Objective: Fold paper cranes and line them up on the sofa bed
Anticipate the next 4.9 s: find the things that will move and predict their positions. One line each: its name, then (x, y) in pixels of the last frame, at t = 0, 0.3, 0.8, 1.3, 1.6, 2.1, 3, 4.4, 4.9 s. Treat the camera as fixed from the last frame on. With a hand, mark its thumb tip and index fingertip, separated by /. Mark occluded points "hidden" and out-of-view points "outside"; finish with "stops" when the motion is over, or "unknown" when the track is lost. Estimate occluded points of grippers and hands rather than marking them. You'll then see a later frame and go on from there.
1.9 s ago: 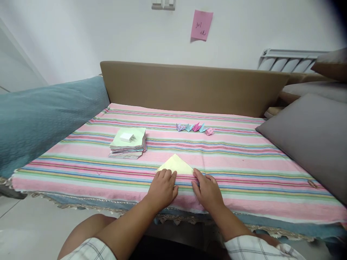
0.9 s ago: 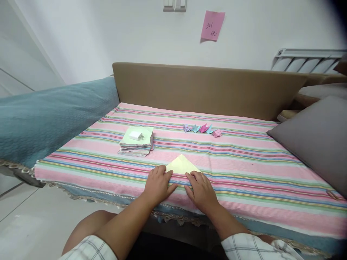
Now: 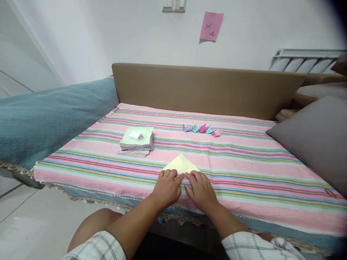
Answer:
left hand: (179, 186)/(186, 175) (179, 185)/(182, 174) (167, 179)/(167, 174) (161, 171)/(159, 171) (176, 182)/(182, 172) (176, 184)/(175, 173) (165, 173)/(164, 166) (160, 169)/(164, 168) (162, 168)/(166, 167)
right hand: (187, 184)/(186, 174) (187, 185)/(188, 174) (199, 182)/(200, 176) (200, 179)/(205, 175) (187, 184)/(184, 174) (190, 184)/(191, 174) (198, 175)/(199, 169) (201, 176)/(196, 177) (201, 180)/(192, 177)

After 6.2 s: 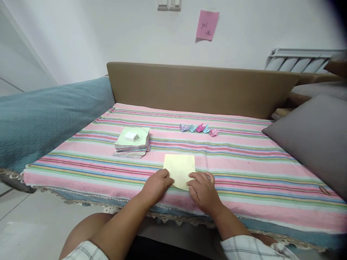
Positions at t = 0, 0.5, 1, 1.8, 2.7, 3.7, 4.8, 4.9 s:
left hand: (171, 182)/(172, 185) (166, 178)/(167, 181) (159, 176)/(166, 177) (173, 191)/(174, 173) (162, 173)/(158, 174) (185, 193)/(184, 174) (182, 192)/(178, 174) (180, 191)/(175, 174)
right hand: (191, 186)/(187, 186) (193, 184)/(186, 177) (195, 182)/(189, 177) (190, 183)/(183, 176) (194, 176)/(192, 174) (193, 171)/(197, 175) (189, 182)/(186, 173) (191, 180)/(188, 172)

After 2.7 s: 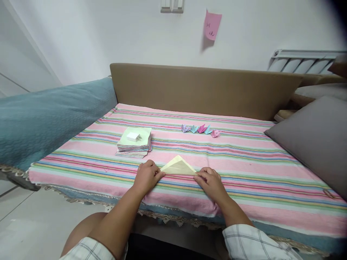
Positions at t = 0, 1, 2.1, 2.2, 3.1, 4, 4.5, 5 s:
left hand: (164, 173)/(159, 174) (187, 194)/(186, 175) (183, 192)/(180, 174) (181, 191)/(177, 174) (160, 175)/(156, 177) (182, 192)/(180, 174) (177, 190)/(174, 174) (164, 181)/(161, 177)
right hand: (196, 176)/(194, 175) (194, 172)/(199, 176) (191, 182)/(188, 173) (192, 181)/(189, 173) (200, 178)/(197, 176) (186, 184)/(181, 176) (188, 184)/(185, 173) (200, 179)/(197, 172)

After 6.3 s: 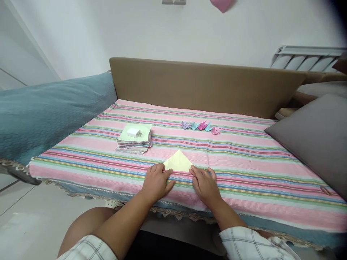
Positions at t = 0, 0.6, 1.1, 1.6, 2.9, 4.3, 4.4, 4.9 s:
pale yellow square origami sheet: (179, 162) (178, 163) (179, 161) (178, 162) (180, 163) (183, 166) (183, 166) (183, 172)
left hand: (174, 181)/(172, 171) (162, 175)/(160, 172) (175, 181)/(180, 171) (176, 183)/(175, 171) (164, 168)/(164, 161) (185, 199)/(181, 184) (181, 190)/(181, 179) (169, 178)/(170, 180)
right hand: (195, 176)/(190, 166) (201, 173)/(199, 166) (190, 176)/(186, 171) (191, 176)/(186, 167) (196, 172)/(196, 171) (197, 172)/(193, 171) (198, 172)/(194, 172) (195, 179)/(192, 175)

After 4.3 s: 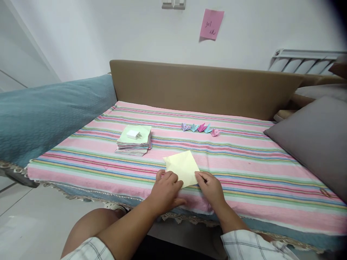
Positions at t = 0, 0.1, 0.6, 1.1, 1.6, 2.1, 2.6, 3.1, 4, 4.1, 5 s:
pale yellow square origami sheet: (183, 168) (183, 168) (183, 174) (179, 177) (180, 177) (179, 172) (178, 167) stops
left hand: (186, 202)/(181, 187) (181, 193)/(181, 182) (169, 181)/(170, 183) (163, 179)/(168, 178) (176, 191)/(180, 176) (166, 183)/(164, 178) (164, 173)/(158, 175) (163, 169)/(156, 174) (185, 195)/(184, 175) (184, 194)/(184, 175) (184, 193)/(183, 174)
right hand: (197, 174)/(193, 174) (198, 174)/(194, 174) (195, 181)/(192, 178) (186, 200)/(186, 179) (184, 195)/(183, 178) (192, 184)/(192, 177) (195, 175)/(195, 177) (196, 171)/(197, 176) (196, 171)/(199, 173) (194, 174)/(194, 172) (198, 178)/(197, 168)

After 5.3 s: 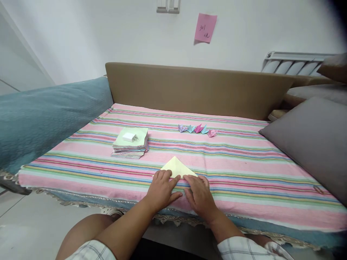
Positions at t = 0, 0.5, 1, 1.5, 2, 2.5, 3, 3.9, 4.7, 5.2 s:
left hand: (182, 195)/(181, 176) (182, 195)/(180, 176) (177, 195)/(176, 177) (161, 184)/(158, 181) (154, 175)/(150, 180) (162, 178)/(161, 168) (160, 176)/(161, 173) (158, 179)/(166, 173) outside unknown
right hand: (188, 188)/(184, 176) (191, 182)/(189, 171) (188, 184)/(184, 178) (188, 184)/(185, 178) (188, 184)/(185, 178) (188, 184)/(186, 177) (193, 178)/(192, 171) (198, 181)/(193, 181) (187, 178)/(188, 174) (189, 175)/(190, 175)

